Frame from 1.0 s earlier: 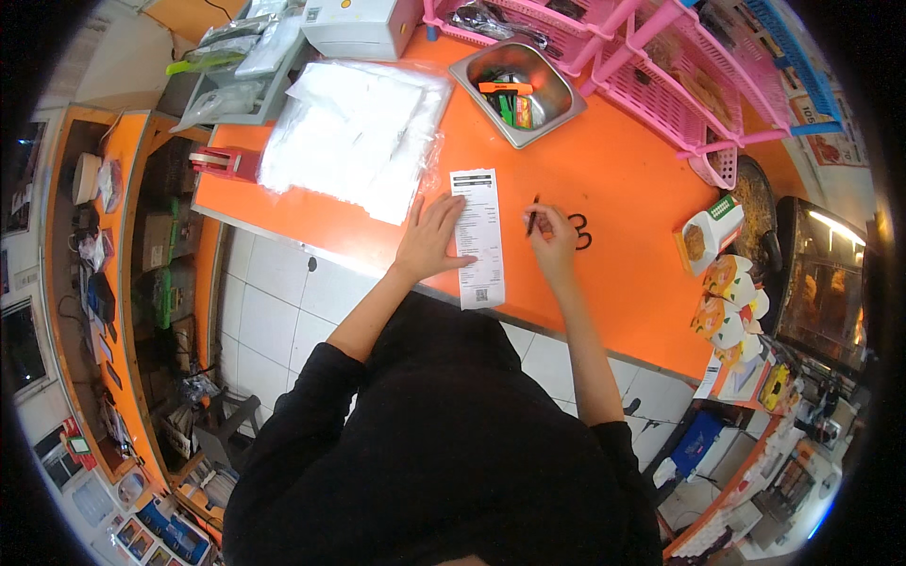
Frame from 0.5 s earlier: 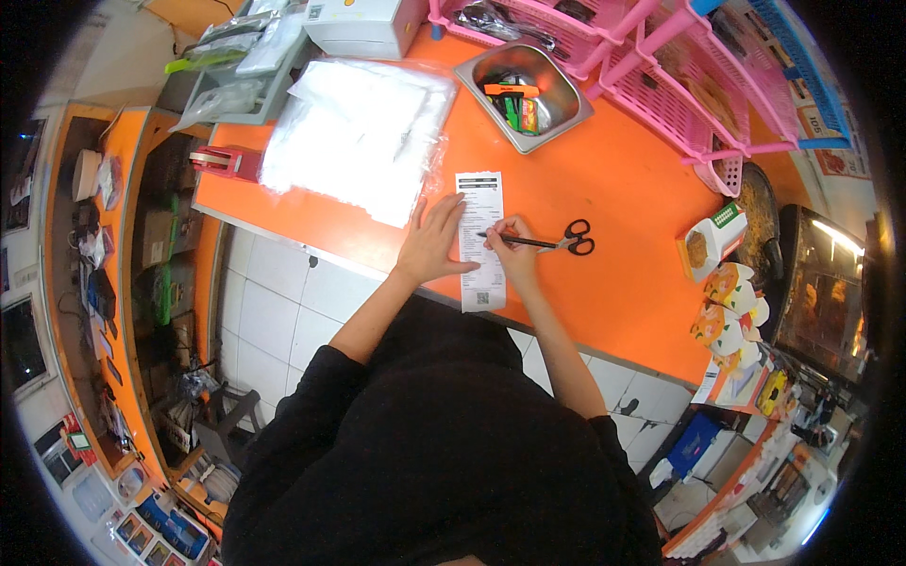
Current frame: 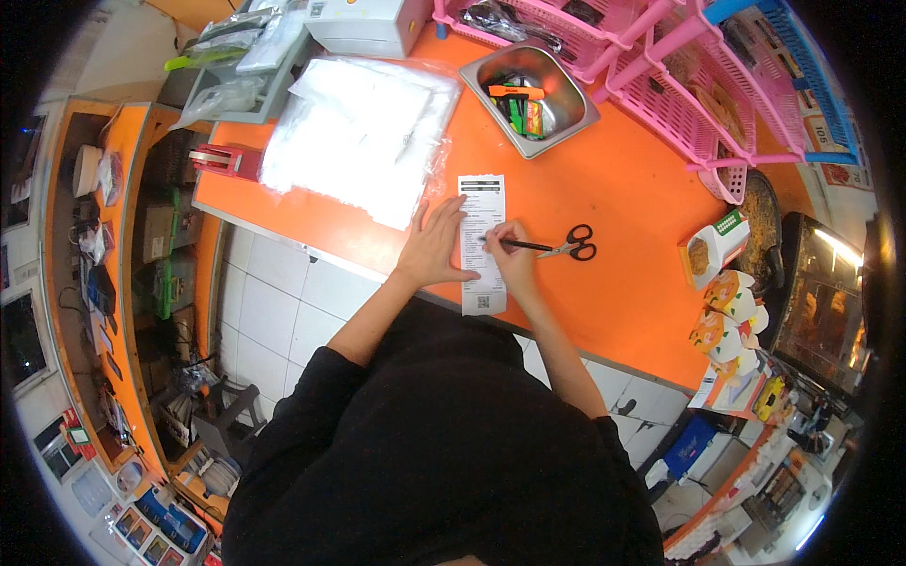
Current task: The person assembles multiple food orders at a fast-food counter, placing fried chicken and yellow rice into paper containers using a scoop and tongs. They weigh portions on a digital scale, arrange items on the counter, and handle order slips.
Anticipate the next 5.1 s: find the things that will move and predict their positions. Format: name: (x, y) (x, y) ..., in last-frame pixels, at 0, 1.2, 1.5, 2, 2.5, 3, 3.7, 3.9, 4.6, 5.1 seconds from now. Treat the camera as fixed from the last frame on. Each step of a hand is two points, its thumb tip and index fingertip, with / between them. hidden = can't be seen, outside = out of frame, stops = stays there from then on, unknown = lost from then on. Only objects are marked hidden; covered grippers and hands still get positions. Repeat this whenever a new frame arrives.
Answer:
black pen: (517, 243) (527, 190) (527, 190) (527, 190) (527, 190) (527, 190) (527, 190) (527, 190) (528, 247) (539, 228)
printed order slip: (483, 243) (476, 232) (475, 231) (491, 219) (502, 216) stops
small bag of green sauce: hidden hidden (665, 137) (670, 307) (759, 242) hidden hidden hidden hidden hidden
small bag of dark sauce: hidden hidden hidden hidden hidden (737, 41) (700, 263) hidden hidden hidden
left hand: (475, 277)/(462, 211) (460, 267)/(454, 215) (458, 262)/(454, 215) (463, 232)/(466, 186) (465, 211)/(445, 188) (462, 210)/(447, 192) (464, 211)/(455, 195) (468, 223)/(458, 201) (498, 255)/(482, 214) (498, 254)/(482, 214)
right hand: (486, 238)/(498, 241) (641, 97)/(648, 90) (670, 148)/(678, 145) (691, 312)/(691, 306) (762, 221)/(763, 214) (736, 70)/(745, 60) (704, 254)/(703, 248) (582, 214)/(587, 210) (505, 236)/(516, 237) (518, 214)/(531, 217)

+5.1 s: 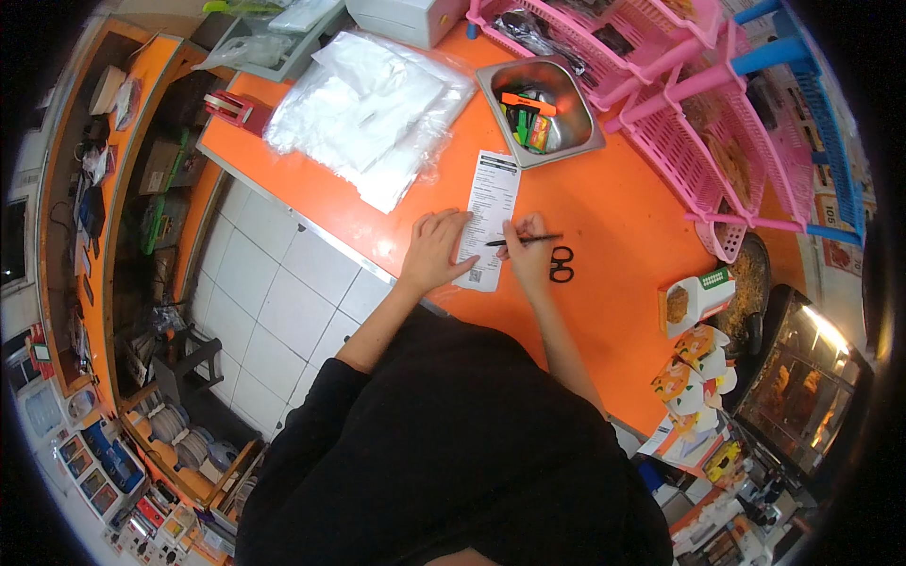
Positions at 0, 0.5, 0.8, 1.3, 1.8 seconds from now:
black pen: (521, 241) (511, 220) (511, 220) (511, 220) hidden
left hand: (476, 257)/(468, 214) (472, 257)/(467, 217) (473, 257)/(465, 218) (466, 252)/(457, 214) (448, 253)/(434, 209)
right hand: (504, 222)/(516, 228) (735, 167)/(734, 172) (741, 124)/(742, 133) (779, 124)/(779, 123) (696, 403)/(709, 396)

